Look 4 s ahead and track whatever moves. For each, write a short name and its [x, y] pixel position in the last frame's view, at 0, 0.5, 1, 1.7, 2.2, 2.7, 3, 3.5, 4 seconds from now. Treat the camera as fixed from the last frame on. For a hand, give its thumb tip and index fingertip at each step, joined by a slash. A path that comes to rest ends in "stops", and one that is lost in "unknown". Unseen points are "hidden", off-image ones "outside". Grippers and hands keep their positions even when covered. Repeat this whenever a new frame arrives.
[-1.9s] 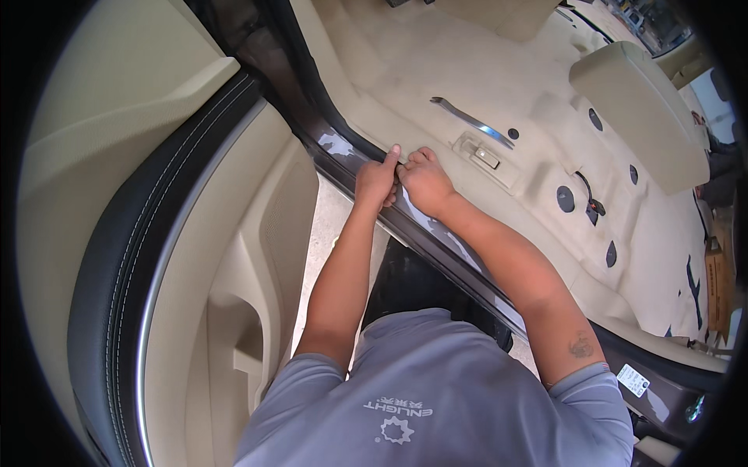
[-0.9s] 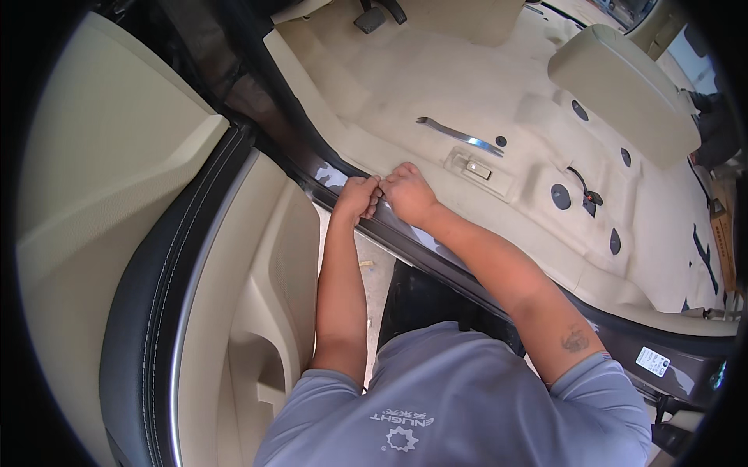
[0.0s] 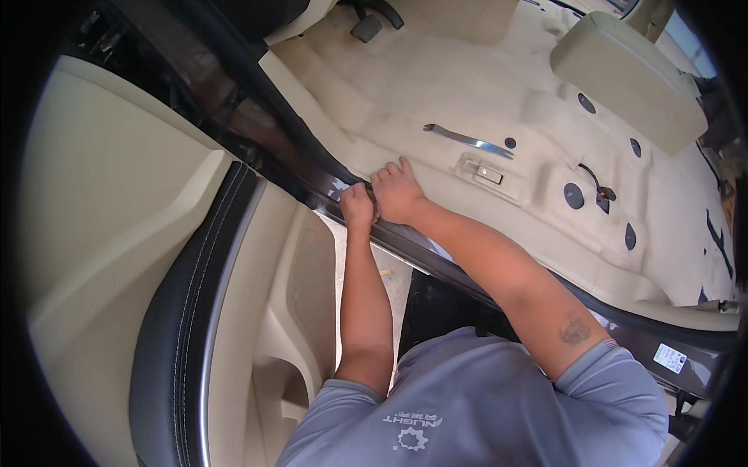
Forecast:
left hand: [356, 185]/[369, 197] [356, 175]/[359, 193] [368, 175]/[360, 190] [346, 189]/[349, 189] [428, 174]/[417, 159] [426, 169]/[417, 162] [511, 230]/[496, 197] [522, 231]/[509, 199] [540, 244]/[535, 218]
right hand: [378, 198]/[379, 185] [379, 196]/[373, 191] [380, 211]/[378, 208] [380, 220]/[377, 215] [499, 139]/[499, 152] [490, 196]/[498, 220] [612, 157]/[610, 181] [580, 247]/[581, 254] [560, 265]/[567, 259]

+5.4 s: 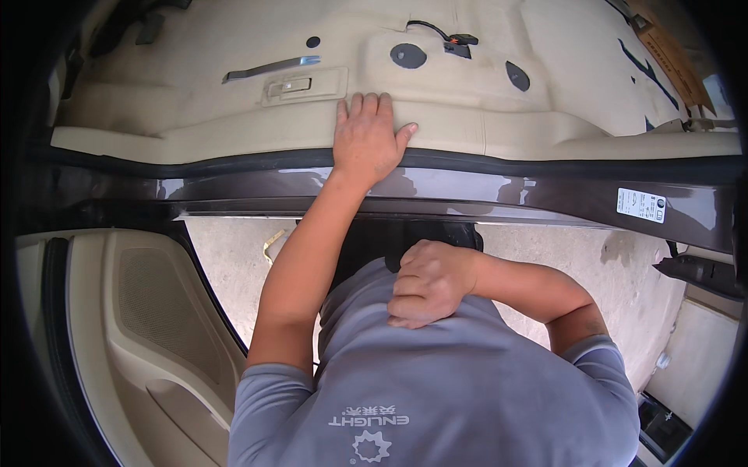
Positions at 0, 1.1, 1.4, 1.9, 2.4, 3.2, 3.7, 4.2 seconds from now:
left hand: [403, 125]/[377, 97] [380, 123]/[366, 107] [376, 116]/[365, 115] [370, 122]/[355, 108] [277, 121]/[268, 116] [254, 113]/[254, 114] [423, 123]/[400, 112] [441, 152]/[426, 100]
right hand: [399, 271]/[413, 265] [221, 208]/[235, 191] [212, 236]/[219, 220] [168, 165]/[183, 165] [174, 87]/[180, 97] [302, 100]/[319, 107] [628, 10]/[590, 50] [439, 189]/[448, 201]

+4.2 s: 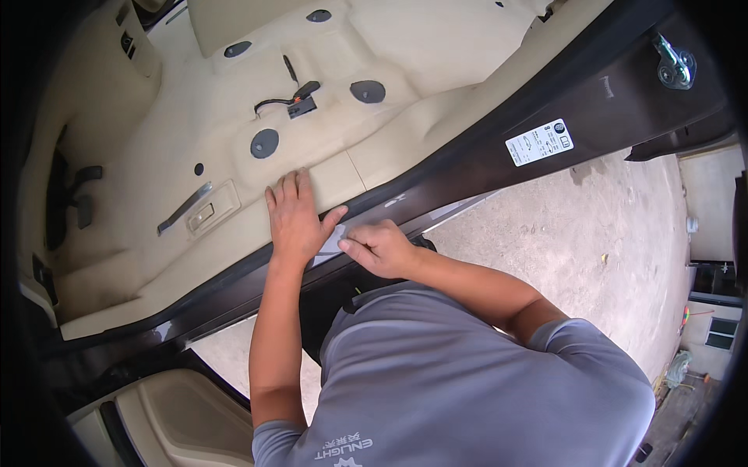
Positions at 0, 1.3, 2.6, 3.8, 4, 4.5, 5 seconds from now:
metal trim pry tool: [185, 207] [185, 207] [185, 207] [185, 207] [185, 207] [186, 183] [369, 121]
left hand: [338, 205]/[301, 170] [405, 184]/[403, 174] [385, 181]/[379, 135] [431, 219]/[434, 204] [435, 232]/[434, 217] [429, 231]/[421, 220] [415, 231]/[406, 228]
right hand: [341, 245]/[358, 248] [420, 187]/[429, 182] [414, 191]/[414, 216] [338, 178]/[354, 178] [207, 199]/[210, 200] [213, 206]/[218, 206] [382, 104]/[416, 130]

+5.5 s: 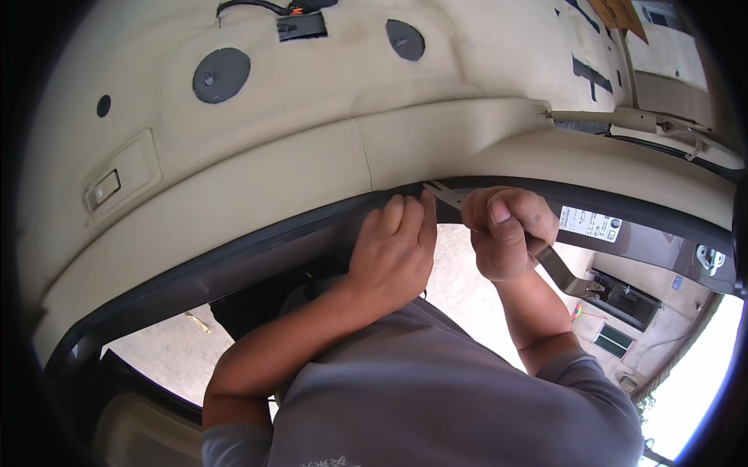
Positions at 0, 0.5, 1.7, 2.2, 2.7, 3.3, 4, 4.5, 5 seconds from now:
metal trim pry tool: [514, 230] [555, 175] [475, 257] [466, 268] [466, 263] [496, 249] [494, 251] [482, 256] [483, 250]
left hand: [423, 242]/[426, 197] [431, 240]/[440, 190] [422, 248]/[442, 207] [426, 235]/[436, 197] [411, 214]/[430, 197] [404, 203]/[412, 193] [395, 210]/[414, 202] [392, 217]/[405, 208] [423, 228]/[446, 201]
right hand: [496, 201]/[497, 217] [574, 165]/[572, 194] [457, 270]/[476, 285] [434, 274]/[445, 276] [435, 265]/[449, 267] [469, 237]/[471, 250] [464, 242]/[470, 246] [441, 246]/[458, 256] [480, 274]/[466, 233]

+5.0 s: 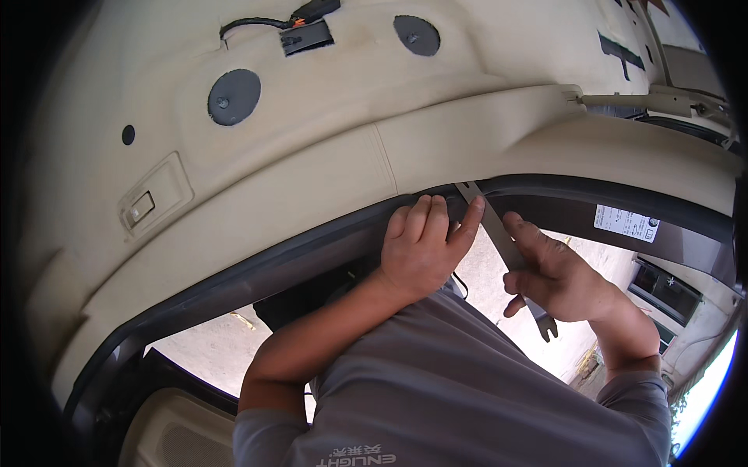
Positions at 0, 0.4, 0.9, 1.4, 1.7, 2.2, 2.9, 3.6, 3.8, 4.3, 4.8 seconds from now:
metal trim pry tool: [510, 255] [503, 250] [501, 243] [496, 238] [491, 239] [509, 276] [505, 182] [508, 249] [472, 274] [465, 275] [450, 264]
left hand: [453, 229]/[474, 201] [458, 226]/[476, 203] [455, 231]/[467, 206] [436, 188]/[437, 104] [433, 186]/[430, 102] [434, 186]/[429, 101] [467, 178]/[453, 87] outside [497, 135]/[467, 83] [458, 136]/[414, 112] [286, 185]/[229, 168]
right hand: [509, 277]/[496, 232] [507, 270]/[491, 240] [499, 250]/[501, 215] [500, 253]/[497, 213] [497, 251]/[492, 211] [512, 298]/[516, 257] [486, 183]/[498, 196] [493, 251]/[496, 250] [456, 278]/[460, 268] [447, 287]/[458, 280] [434, 281]/[448, 275]

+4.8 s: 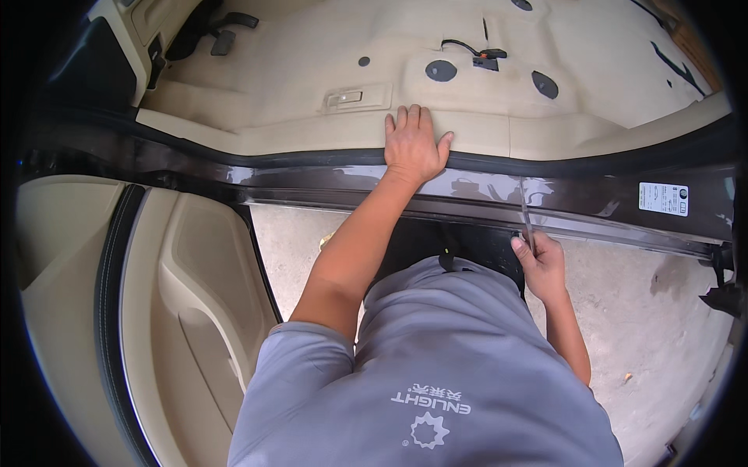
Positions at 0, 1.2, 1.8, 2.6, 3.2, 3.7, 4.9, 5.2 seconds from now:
metal trim pry tool: [531, 237] [502, 158] [473, 180] outside outside [642, 453] [721, 329] [722, 325]
left hand: [449, 135]/[422, 108] [410, 130]/[388, 115] [396, 203]/[381, 194] outside outside [648, 446]/[643, 438] [683, 366]/[670, 373] [687, 360]/[674, 367]
right hand: [514, 242]/[525, 252] [497, 164]/[497, 151] [476, 195]/[476, 172] outside outside [638, 456]/[635, 457] [721, 334]/[718, 336] [722, 326]/[719, 323]

